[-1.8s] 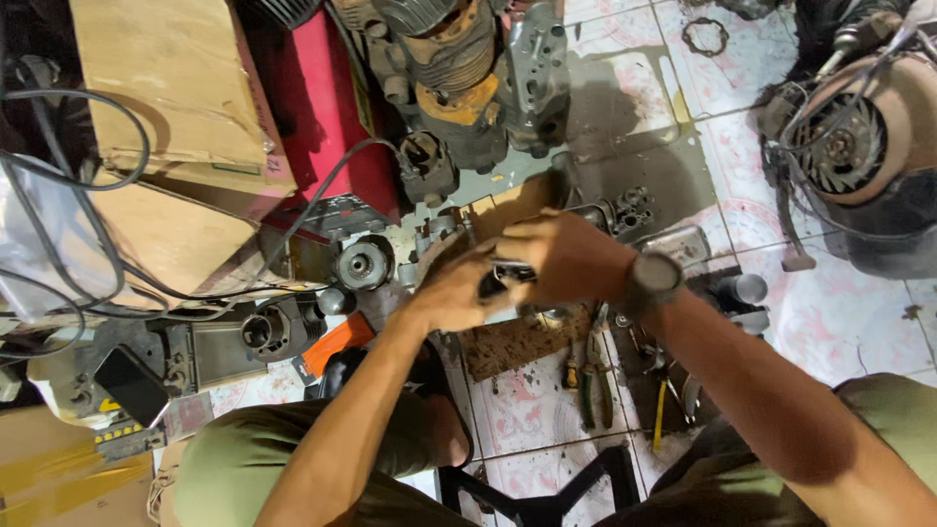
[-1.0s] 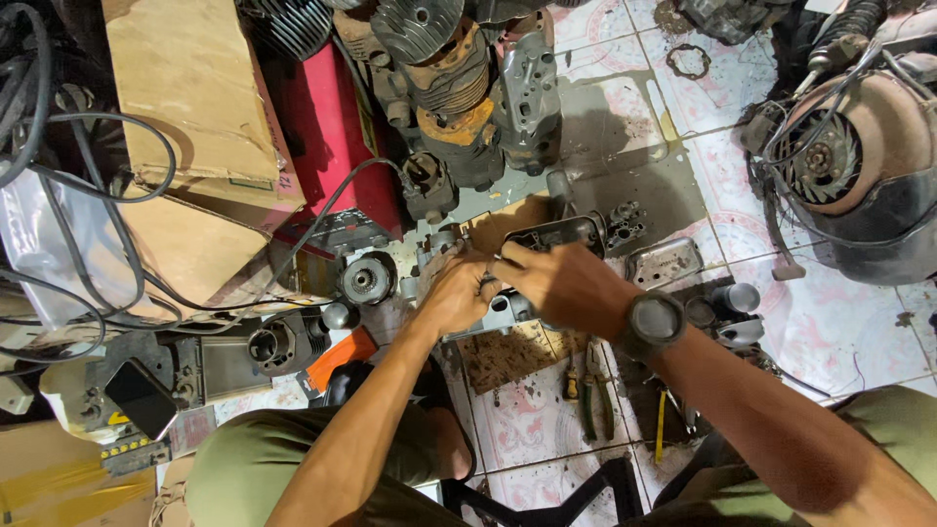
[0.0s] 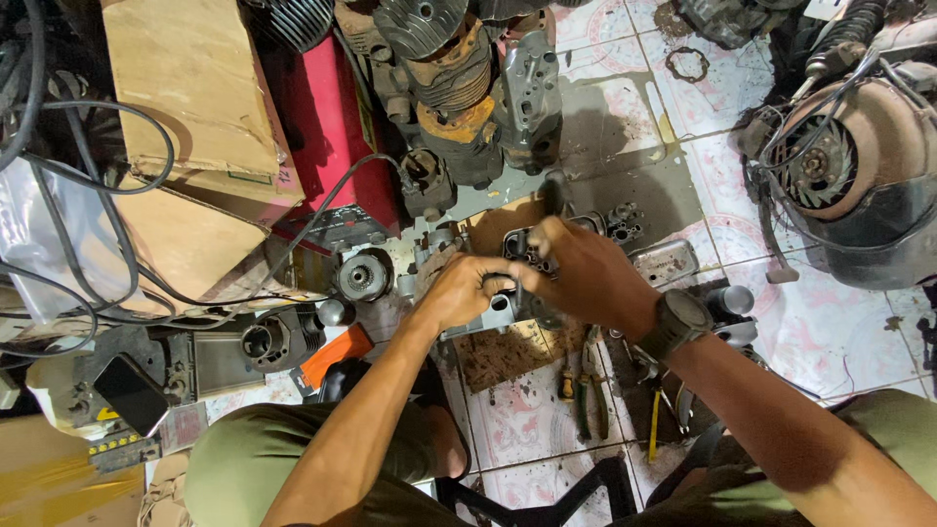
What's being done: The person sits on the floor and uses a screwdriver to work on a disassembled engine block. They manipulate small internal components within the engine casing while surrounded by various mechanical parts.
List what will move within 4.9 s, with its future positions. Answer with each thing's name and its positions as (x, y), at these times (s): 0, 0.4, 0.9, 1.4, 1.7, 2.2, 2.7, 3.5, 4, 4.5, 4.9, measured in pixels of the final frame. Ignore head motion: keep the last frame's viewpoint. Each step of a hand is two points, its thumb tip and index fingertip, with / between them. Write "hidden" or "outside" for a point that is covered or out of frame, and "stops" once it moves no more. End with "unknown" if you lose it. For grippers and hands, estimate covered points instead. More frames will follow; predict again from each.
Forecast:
right hand: (514, 270)/(533, 247) (514, 294)/(526, 259) (533, 284)/(513, 270) (529, 275)/(503, 273) (508, 294)/(507, 271) (504, 282)/(528, 254) (525, 289)/(501, 262) (504, 274)/(526, 240) (528, 285)/(505, 265) (506, 272)/(515, 253) (519, 285)/(521, 272)

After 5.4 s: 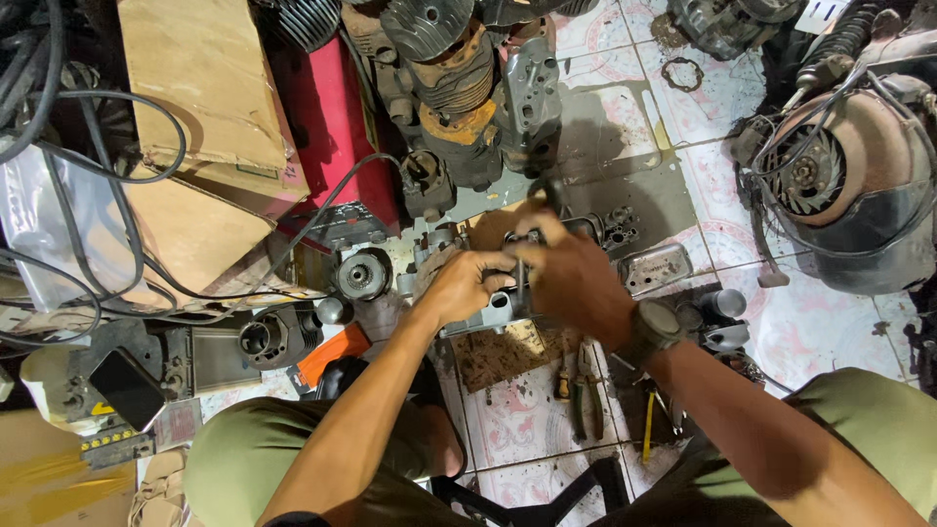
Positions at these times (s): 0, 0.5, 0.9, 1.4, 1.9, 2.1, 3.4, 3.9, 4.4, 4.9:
right hand: (531, 270)/(506, 263) (520, 264)/(517, 257) (510, 276)/(513, 272) (532, 274)/(505, 256) (517, 271)/(500, 270) (521, 261)/(524, 255) (534, 270)/(516, 258) (518, 276)/(520, 263) (510, 279)/(542, 267) (528, 279)/(515, 269)

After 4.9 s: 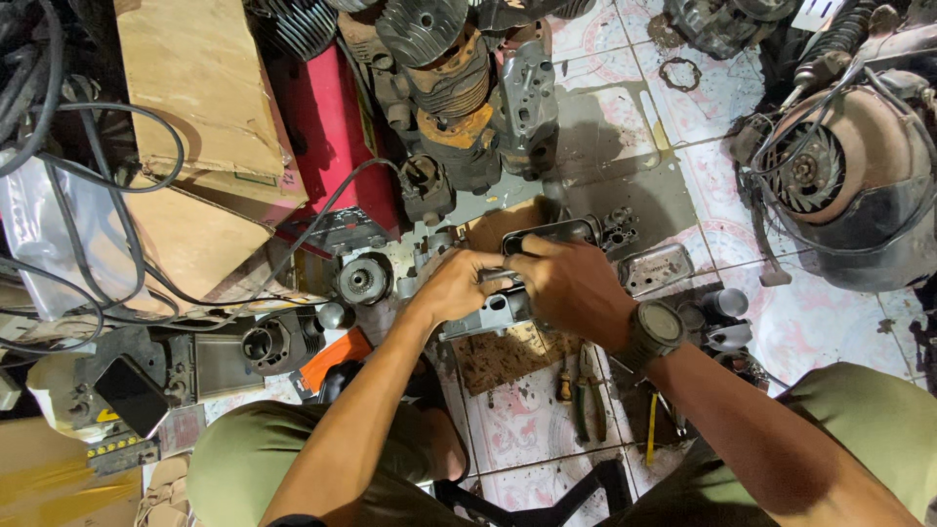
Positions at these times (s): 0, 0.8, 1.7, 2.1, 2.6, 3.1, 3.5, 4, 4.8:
left hand: (507, 280)/(523, 274) (521, 283)/(507, 276) (512, 285)/(519, 277) (511, 285)/(509, 281) (505, 276)/(506, 282) (509, 283)/(519, 283) (508, 279)/(518, 276) (518, 286)/(514, 276) (519, 278)/(507, 280)
right hand: (525, 280)/(512, 271) (525, 275)/(508, 263) (536, 279)/(522, 257) (512, 267)/(545, 282) (495, 273)/(542, 285) (526, 282)/(517, 282) (529, 273)/(520, 256) (521, 280)/(511, 262) (503, 272)/(530, 264)

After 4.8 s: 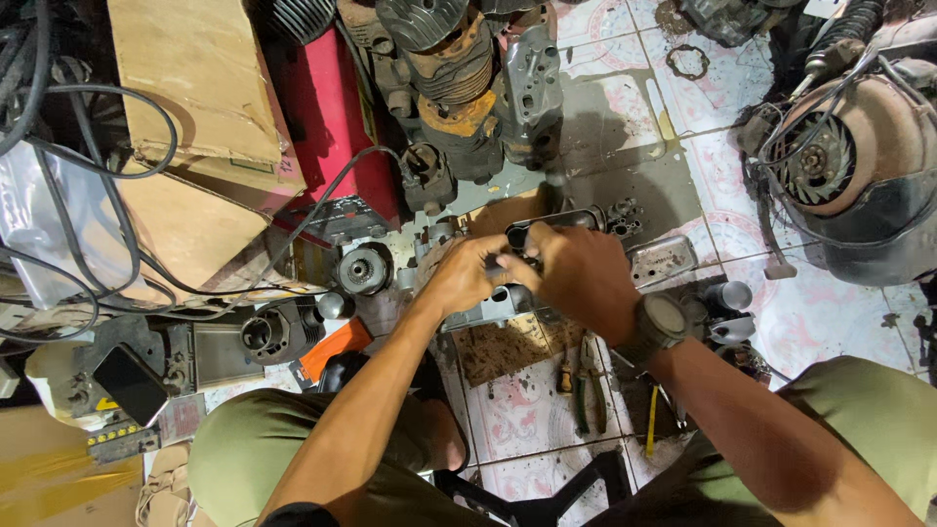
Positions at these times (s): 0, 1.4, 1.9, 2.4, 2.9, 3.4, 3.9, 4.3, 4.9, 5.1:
left hand: (521, 269)/(509, 271) (518, 268)/(515, 271) (512, 279)/(519, 267) (515, 278)/(517, 266) (519, 275)/(519, 256) (515, 277)/(519, 266) (512, 267)/(516, 260) (513, 276)/(524, 269) (519, 277)/(527, 264) (506, 282)/(522, 279)
right hand: (505, 263)/(534, 255) (510, 265)/(529, 258) (525, 266)/(510, 256) (521, 251)/(536, 247) (515, 273)/(518, 253) (522, 256)/(533, 248) (507, 273)/(511, 262) (529, 268)/(519, 247) (522, 277)/(515, 257) (530, 274)/(514, 263)

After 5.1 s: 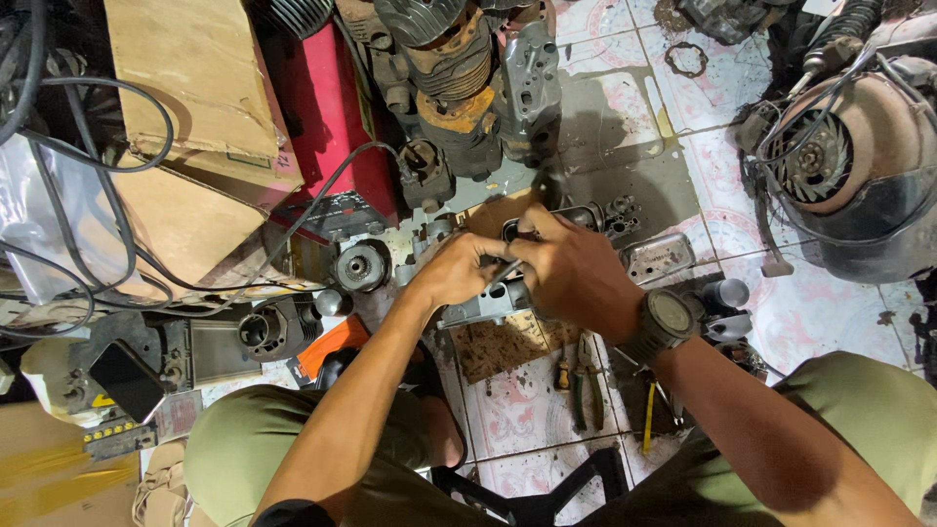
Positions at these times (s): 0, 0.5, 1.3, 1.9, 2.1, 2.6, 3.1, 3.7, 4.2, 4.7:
left hand: (504, 279)/(520, 276) (516, 274)/(510, 268) (510, 272)/(521, 265) (513, 273)/(519, 269) (509, 270)/(516, 264) (521, 274)/(513, 261) (507, 271)/(518, 261) (507, 276)/(520, 266) (518, 276)/(517, 262) (510, 272)/(515, 252)
right hand: (527, 271)/(512, 260) (507, 255)/(542, 255) (522, 256)/(517, 255) (518, 270)/(511, 260) (524, 269)/(514, 255) (505, 274)/(524, 258) (530, 253)/(520, 245) (525, 266)/(515, 244) (524, 274)/(525, 256) (509, 261)/(516, 248)

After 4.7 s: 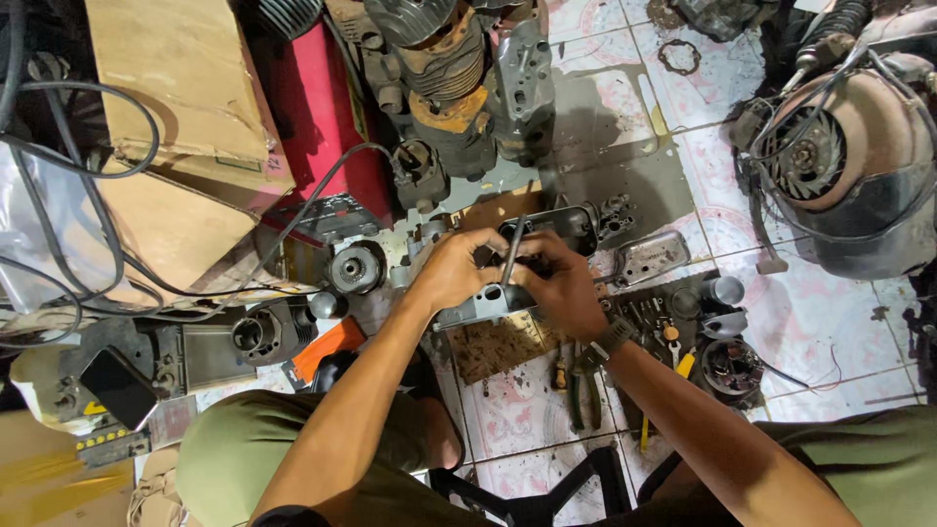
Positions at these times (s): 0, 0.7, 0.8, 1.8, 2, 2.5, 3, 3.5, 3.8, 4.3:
left hand: (506, 274)/(510, 253) (506, 274)/(511, 260) (503, 274)/(509, 262) (508, 273)/(512, 263) (500, 270)/(516, 258) (502, 273)/(513, 260) (502, 273)/(511, 259) (504, 279)/(510, 264) (490, 268)/(502, 260) (492, 258)/(501, 246)

